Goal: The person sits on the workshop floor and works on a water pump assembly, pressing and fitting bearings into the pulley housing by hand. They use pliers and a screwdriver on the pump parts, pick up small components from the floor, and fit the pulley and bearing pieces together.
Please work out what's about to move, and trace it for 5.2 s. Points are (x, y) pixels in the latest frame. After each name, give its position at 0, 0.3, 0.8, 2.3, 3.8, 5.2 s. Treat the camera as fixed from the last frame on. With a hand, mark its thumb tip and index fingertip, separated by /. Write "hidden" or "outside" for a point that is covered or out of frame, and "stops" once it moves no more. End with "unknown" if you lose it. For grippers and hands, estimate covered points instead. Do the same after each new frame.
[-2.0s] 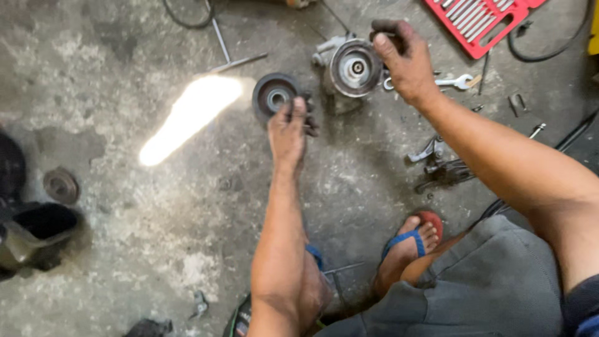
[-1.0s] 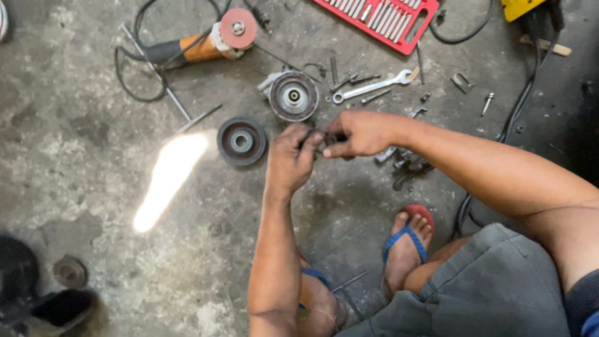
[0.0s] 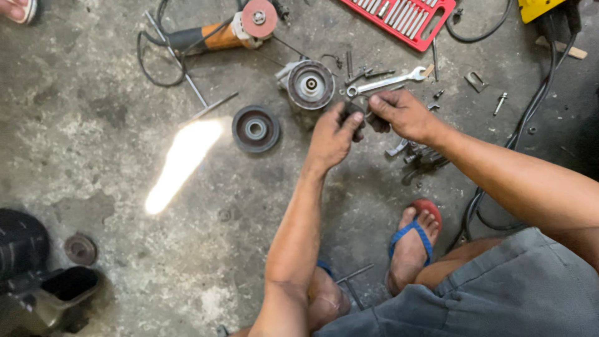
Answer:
small metal snap ring: (366, 112) (365, 111) (367, 109) (301, 157) hidden hidden
left hand: (362, 116)/(360, 118) (369, 121)/(362, 115) (370, 118)/(362, 108) (299, 158)/(295, 163) (312, 229)/(282, 224) outside
right hand: (369, 99)/(372, 119) (370, 100)/(375, 119) (369, 98)/(373, 109) (304, 155)/(312, 147) (292, 236)/(308, 230) outside

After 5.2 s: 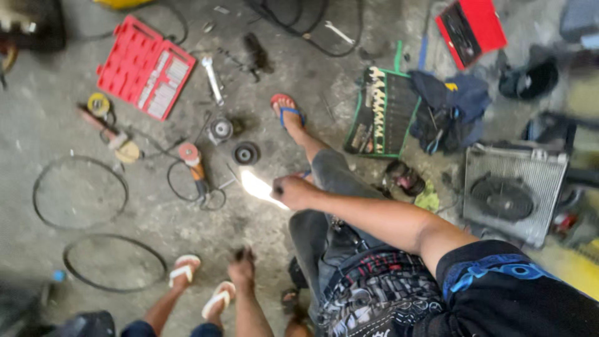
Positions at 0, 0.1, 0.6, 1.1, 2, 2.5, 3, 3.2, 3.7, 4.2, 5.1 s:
left hand: (248, 234)/(245, 234) (266, 254)/(263, 255) (249, 217)/(243, 213) (233, 254)/(230, 253) (189, 257)/(195, 252) (135, 278)/(138, 273) outside outside outside outside outside
right hand: (265, 193)/(271, 190) (268, 203)/(275, 200) (270, 204)/(276, 197) (273, 178)/(279, 166) (103, 41)/(122, 43) (25, 34)/(46, 33) outside outside outside outside outside

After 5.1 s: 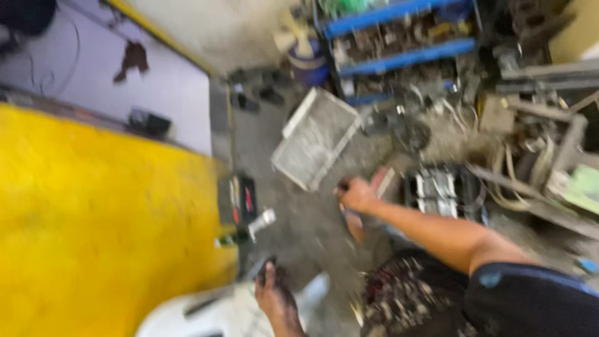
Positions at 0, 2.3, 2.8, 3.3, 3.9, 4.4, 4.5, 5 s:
black zippered tool pouch: hidden hidden (353, 99) (341, 227) (376, 307) (427, 321) outside outside
left hand: (269, 266)/(265, 261) outside (339, 91)/(365, 102) (363, 206)/(358, 222) (400, 309)/(385, 301) (454, 328)/(432, 311) outside/(479, 334) outside

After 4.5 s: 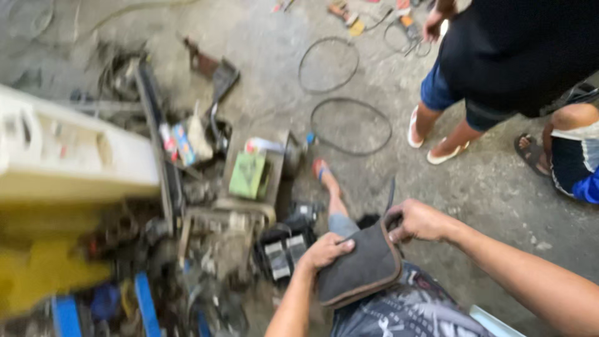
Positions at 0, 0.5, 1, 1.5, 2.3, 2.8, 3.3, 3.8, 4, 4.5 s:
black zippered tool pouch: (360, 265) (320, 92) outside outside outside outside outside outside outside (495, 23)
straight snap ring pliers: hidden hidden hidden hidden hidden outside outside outside outside (499, 21)
left hand: (354, 242)/(357, 251) (304, 72)/(310, 94) outside outside outside outside outside outside outside/(506, 4) (503, 24)/(512, 31)
right hand: (392, 238)/(386, 230) (341, 48)/(350, 41) outside outside outside outside outside outside outside (487, 19)/(485, 22)

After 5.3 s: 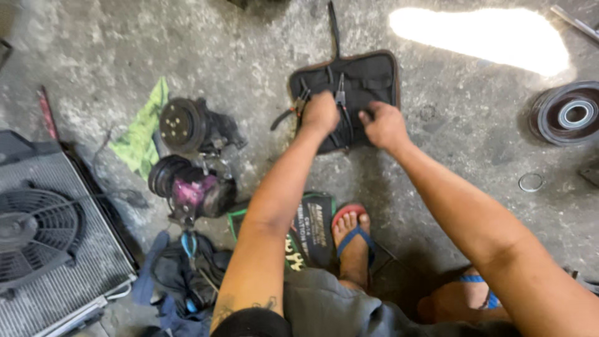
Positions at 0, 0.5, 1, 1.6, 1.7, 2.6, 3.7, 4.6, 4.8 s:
straight snap ring pliers: (341, 103) (350, 93) (459, 82) outside outside (531, 211) (545, 221) (517, 186) (543, 191)
small metal snap ring: (531, 183) (531, 183) (531, 183) hidden hidden (535, 199) (535, 191) (530, 186) (526, 185)
left hand: (339, 102)/(331, 96) (364, 106)/(359, 94) (405, 97)/(400, 95) (526, 188)/(527, 179) (533, 190)/(536, 177) (501, 194)/(513, 184) (508, 187)/(498, 186) (505, 184)/(496, 178) (496, 184)/(490, 178)
right hand: (349, 108)/(361, 99) (330, 134)/(354, 72) (455, 75)/(448, 66) outside outside/(585, 216) (527, 217)/(532, 203) (545, 213)/(526, 205) (508, 183)/(521, 180) (540, 198)/(541, 193)

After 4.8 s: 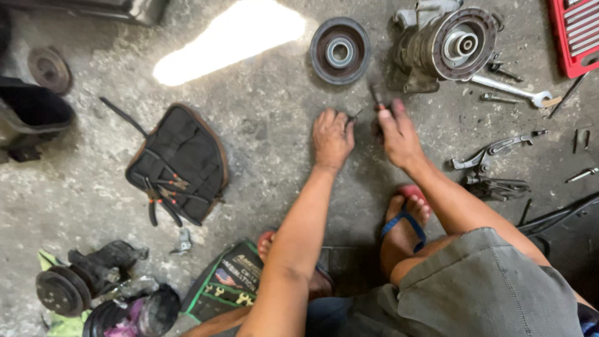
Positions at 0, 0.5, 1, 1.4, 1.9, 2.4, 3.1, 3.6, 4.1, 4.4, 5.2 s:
straight snap ring pliers: (380, 105) (399, 117) (386, 121) (362, 121) (375, 103) (381, 101) (383, 97) (389, 122) (384, 128) (359, 120) (532, 70)
small metal snap ring: (354, 117) (352, 119) (351, 120) (351, 120) (357, 131) (364, 128) (347, 120) (350, 120) (345, 123) (346, 122) (495, 46)
left hand: (354, 120)/(347, 119) (352, 126)/(346, 124) (352, 126)/(347, 126) (352, 124)/(346, 124) (360, 132)/(347, 126) (363, 129)/(357, 117) (348, 121)/(343, 119) (347, 125)/(341, 126) (348, 124)/(344, 123) (350, 122)/(342, 120) (439, 43)/(439, 28)
right hand: (381, 113)/(386, 104) (392, 120)/(378, 125) (378, 119)/(373, 122) (373, 119)/(371, 122) (363, 115)/(371, 114) (366, 109)/(374, 114) (386, 103)/(378, 106) (374, 129)/(379, 114) (369, 135)/(369, 127) (368, 121)/(369, 122) (491, 87)/(488, 94)

